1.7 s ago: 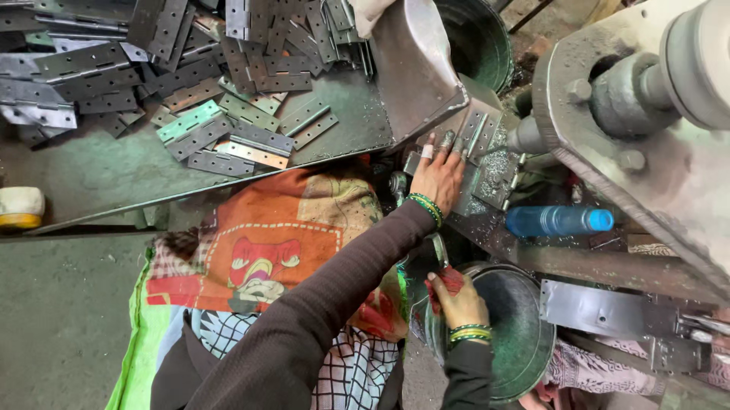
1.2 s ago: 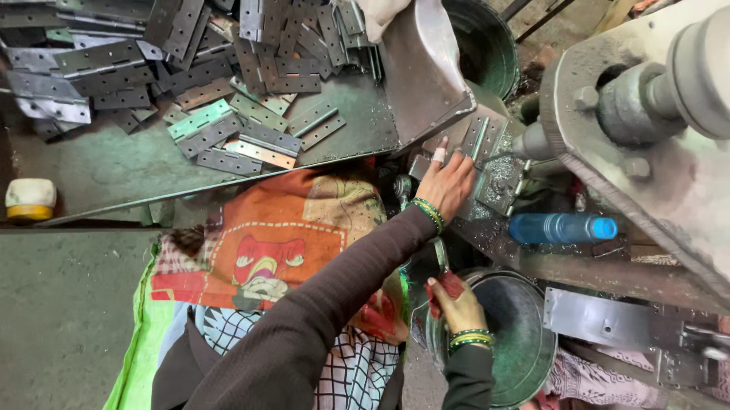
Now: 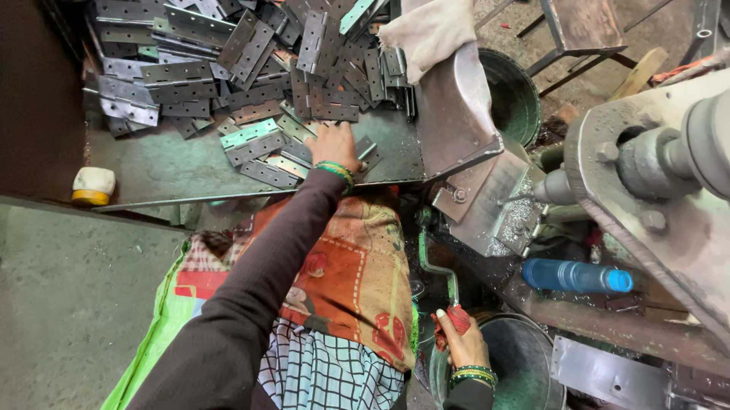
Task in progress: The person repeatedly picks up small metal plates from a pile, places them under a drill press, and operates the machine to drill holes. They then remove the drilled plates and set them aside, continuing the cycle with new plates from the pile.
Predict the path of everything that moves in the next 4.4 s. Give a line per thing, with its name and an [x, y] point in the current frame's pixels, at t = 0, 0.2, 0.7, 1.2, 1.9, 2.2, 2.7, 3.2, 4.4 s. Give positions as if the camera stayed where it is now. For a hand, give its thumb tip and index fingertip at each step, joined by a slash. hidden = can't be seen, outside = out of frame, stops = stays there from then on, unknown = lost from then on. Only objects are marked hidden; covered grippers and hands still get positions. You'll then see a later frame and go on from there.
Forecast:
grey steel hinge plate: [363, 154] [363, 153] [398, 183] [477, 230] [489, 212] [487, 212] [491, 206] [496, 199] [499, 188]
left hand: [361, 164]/[344, 132] [363, 164]/[343, 143] [410, 193]/[394, 184] [460, 248]/[471, 217] [477, 241]/[487, 206] [476, 237]/[483, 207] [475, 233]/[478, 218] [479, 221]/[487, 201] [480, 210]/[489, 194]
right hand: [440, 311]/[453, 323] [439, 311]/[453, 322] [436, 312]/[454, 315] [436, 316]/[439, 328] [429, 313]/[443, 315] [445, 321]/[463, 327] [442, 318]/[445, 335] [432, 311]/[443, 311] [429, 315]/[436, 321]

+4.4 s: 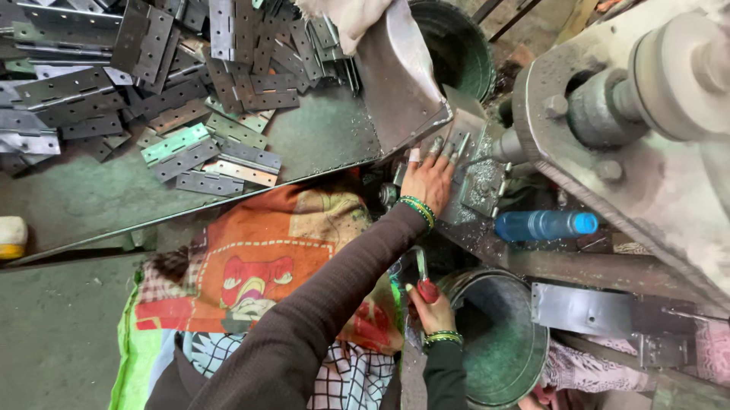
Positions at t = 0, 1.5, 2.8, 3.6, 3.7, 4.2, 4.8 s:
grey steel hinge plate: [459, 150] [459, 149] [435, 188] [447, 179] [447, 177] [451, 167] [454, 160]
metal lever with red grip: [425, 286] [439, 281] stops
left hand: [444, 177]/[450, 157] [458, 189]/[452, 154] [434, 212]/[437, 177] [437, 201]/[441, 184] [439, 205]/[440, 185] [439, 191]/[445, 168] [441, 187]/[445, 168]
right hand: [411, 289]/[419, 292] [423, 287]/[431, 302] [425, 283]/[430, 292] [427, 284]/[443, 293] [420, 284]/[439, 285] [428, 285]/[440, 294] [427, 286]/[429, 300]

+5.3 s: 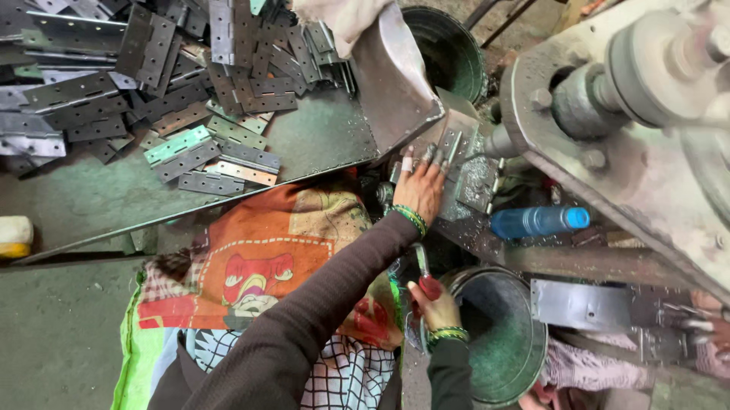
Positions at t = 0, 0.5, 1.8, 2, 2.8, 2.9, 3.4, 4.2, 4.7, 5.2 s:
copper-tinted steel hinge plate: [245, 164] [245, 164] [245, 164] [245, 164] [245, 164] [245, 164] [258, 168] [272, 152] [441, 190] [442, 176]
metal lever with red grip: [428, 281] [422, 282] [420, 281] [427, 282] [432, 276] [432, 275] [433, 276] [431, 278] [431, 278] [441, 273]
left hand: [435, 185]/[444, 162] [432, 191]/[436, 177] [439, 187]/[441, 174] [436, 189]/[440, 174] [289, 163]/[288, 145] [252, 157]/[242, 132] [255, 169]/[248, 138] [264, 160]/[255, 138] [434, 193]/[434, 170] [431, 205]/[436, 179]
right hand: [411, 281]/[419, 278] [405, 283]/[419, 282] [402, 284]/[413, 286] [412, 284]/[420, 281] [415, 280]/[434, 289] [415, 280]/[434, 288] [415, 278]/[436, 286] [415, 282]/[434, 287] [416, 283]/[436, 284] [427, 279]/[450, 281]

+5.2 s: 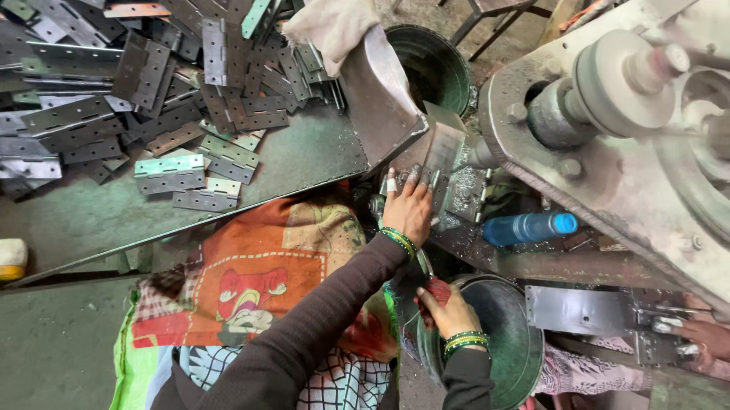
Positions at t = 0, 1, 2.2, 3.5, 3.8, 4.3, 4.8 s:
copper-tinted steel hinge plate: [431, 188] [429, 184] [430, 184] [434, 176] stops
metal lever with red grip: [436, 284] [421, 293] [420, 292] [423, 291] [435, 284] [420, 291] [415, 291]
right hand: [422, 290]/[445, 291] [405, 296]/[415, 299] [405, 293]/[423, 290] [407, 292]/[415, 295] [421, 289]/[424, 303] [403, 287]/[409, 293] [400, 293]/[416, 291]

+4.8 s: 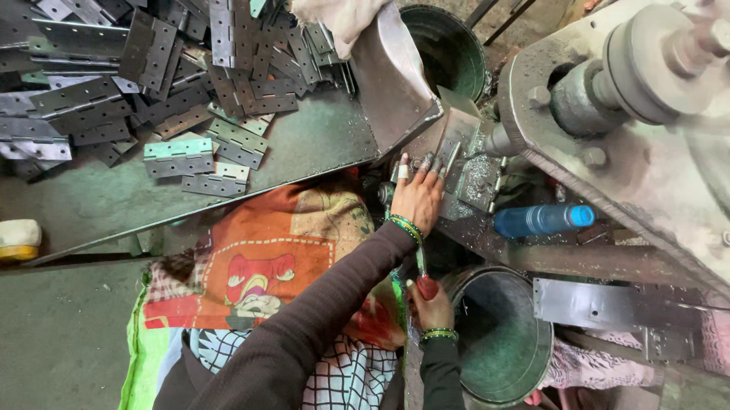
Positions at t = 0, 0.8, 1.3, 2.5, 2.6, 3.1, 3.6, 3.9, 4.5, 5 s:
copper-tinted steel hinge plate: [449, 159] [454, 149] [458, 140] [454, 154] [444, 179] [442, 195] [444, 188] [441, 190] [441, 187] [446, 170]
metal lever with red grip: [424, 281] [427, 281] [433, 281] [445, 274] [445, 273] [443, 274] [443, 276] [442, 276] [443, 277] [424, 282]
left hand: [435, 193]/[440, 173] [438, 184]/[444, 163] [443, 179]/[447, 158] [450, 194]/[440, 170] [436, 223]/[437, 184] [430, 209]/[450, 202] [459, 236]/[461, 213] [429, 222]/[433, 182] [432, 213]/[435, 182] [437, 194]/[441, 169]
right hand: [409, 283]/[425, 282] [412, 283]/[419, 287] [416, 285]/[434, 291] [429, 276]/[447, 278] [431, 281]/[447, 287] [429, 280]/[445, 287] [429, 281]/[445, 277] [429, 284]/[445, 288] [428, 282]/[445, 289] [410, 283]/[424, 282]

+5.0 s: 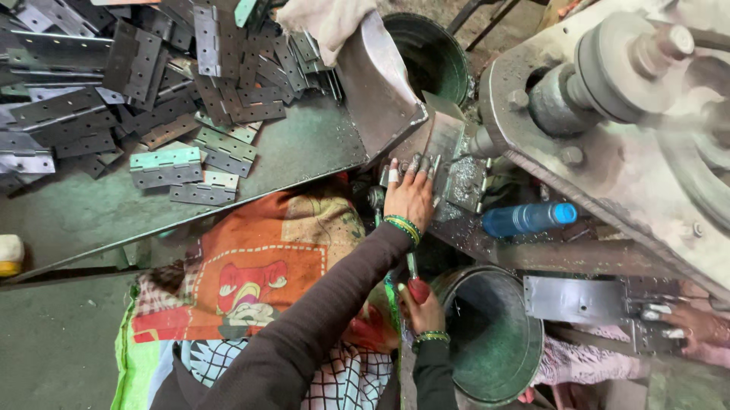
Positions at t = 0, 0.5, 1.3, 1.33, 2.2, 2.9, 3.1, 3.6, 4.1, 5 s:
copper-tinted steel hinge plate: [433, 173] [432, 174] [439, 162] [438, 162] [443, 147] [442, 144] [448, 123] hidden hidden hidden
olive-grey steel hinge plate: [225, 151] [225, 151] [225, 151] [225, 151] [225, 151] [225, 151] [225, 151] [225, 151] [225, 151] [283, 154]
metal lever with red grip: [416, 285] [420, 284] [420, 285] [418, 284] [438, 276] [435, 277] [440, 273] [433, 268] stops
left hand: [426, 196]/[429, 172] [423, 199]/[427, 177] [428, 188]/[430, 166] [429, 189]/[431, 167] [432, 177]/[434, 160] [421, 190]/[429, 175] [435, 184]/[438, 151] [298, 189]/[308, 172] [232, 147]/[215, 127] [284, 153]/[283, 127]
right hand: [402, 286]/[416, 284] [407, 287]/[423, 283] [405, 287]/[422, 285] [404, 286]/[420, 283] [426, 283]/[443, 284] [421, 283]/[437, 284] [428, 280]/[450, 278] [421, 275]/[445, 278] [421, 276]/[446, 278] [418, 279]/[443, 284]

